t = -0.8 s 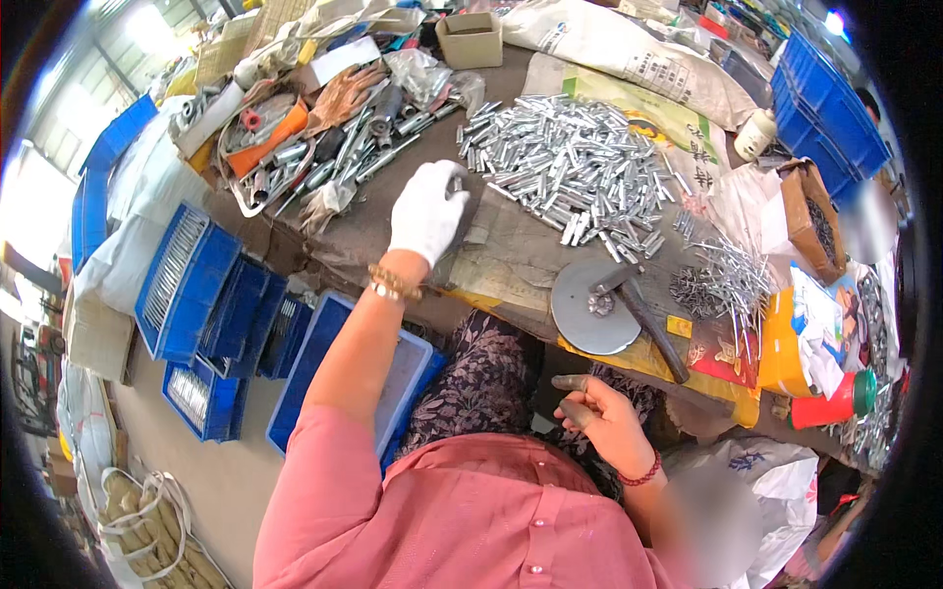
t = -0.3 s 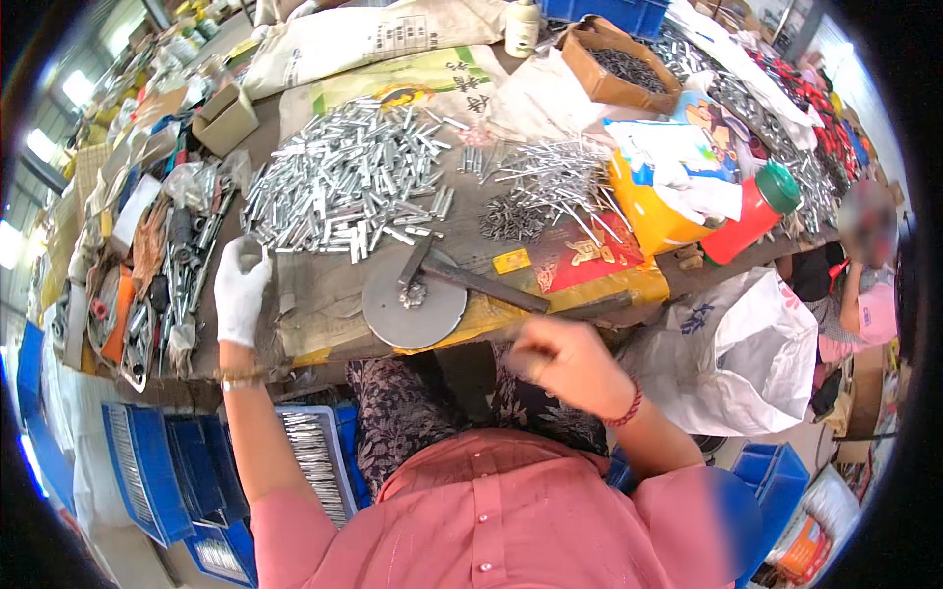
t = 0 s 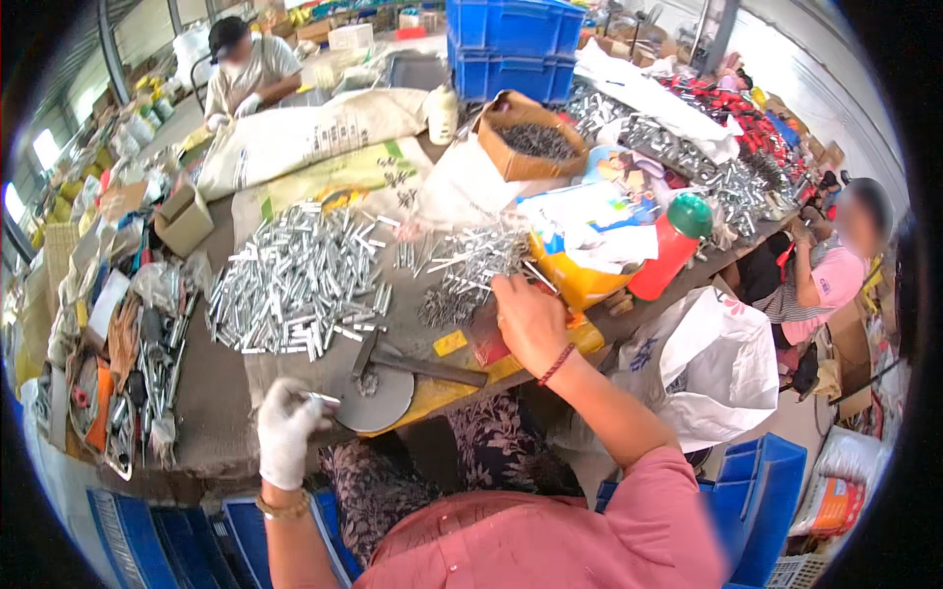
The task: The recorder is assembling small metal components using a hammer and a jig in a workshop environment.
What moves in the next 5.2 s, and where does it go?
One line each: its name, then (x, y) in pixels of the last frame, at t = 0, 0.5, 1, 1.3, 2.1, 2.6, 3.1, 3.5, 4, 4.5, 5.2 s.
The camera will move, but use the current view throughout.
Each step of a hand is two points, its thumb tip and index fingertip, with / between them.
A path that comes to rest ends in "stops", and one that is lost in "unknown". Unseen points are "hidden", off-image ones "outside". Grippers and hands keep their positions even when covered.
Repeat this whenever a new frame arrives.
short silver metal sleeve: (323, 399) (348, 412) (355, 412) (370, 404) (370, 406) (370, 410) (372, 408) (372, 409) (372, 408) (374, 407) hidden
thin silver metal rod: hidden (407, 352) (376, 404) (387, 394) (387, 399) (387, 403) (405, 395) (405, 394) (404, 395) (403, 394) hidden
small dark spring: hidden hidden hidden hidden hidden hidden hidden (474, 301) (457, 315) (411, 366) hidden
left hand: (314, 400)/(310, 388) (355, 417)/(345, 408) (353, 422)/(348, 415) (366, 409)/(357, 405) (364, 416)/(359, 408) (366, 420)/(360, 413) (367, 419)/(360, 413) stops
right hand: (508, 304)/(505, 292) (425, 364)/(421, 337) (402, 406)/(401, 399) (416, 398)/(421, 398) (412, 391)/(409, 391) (414, 397)/(405, 393) (475, 319)/(477, 310) (477, 308)/(482, 300) (463, 320)/(470, 313) (422, 369)/(422, 359) (381, 413)/(379, 393)

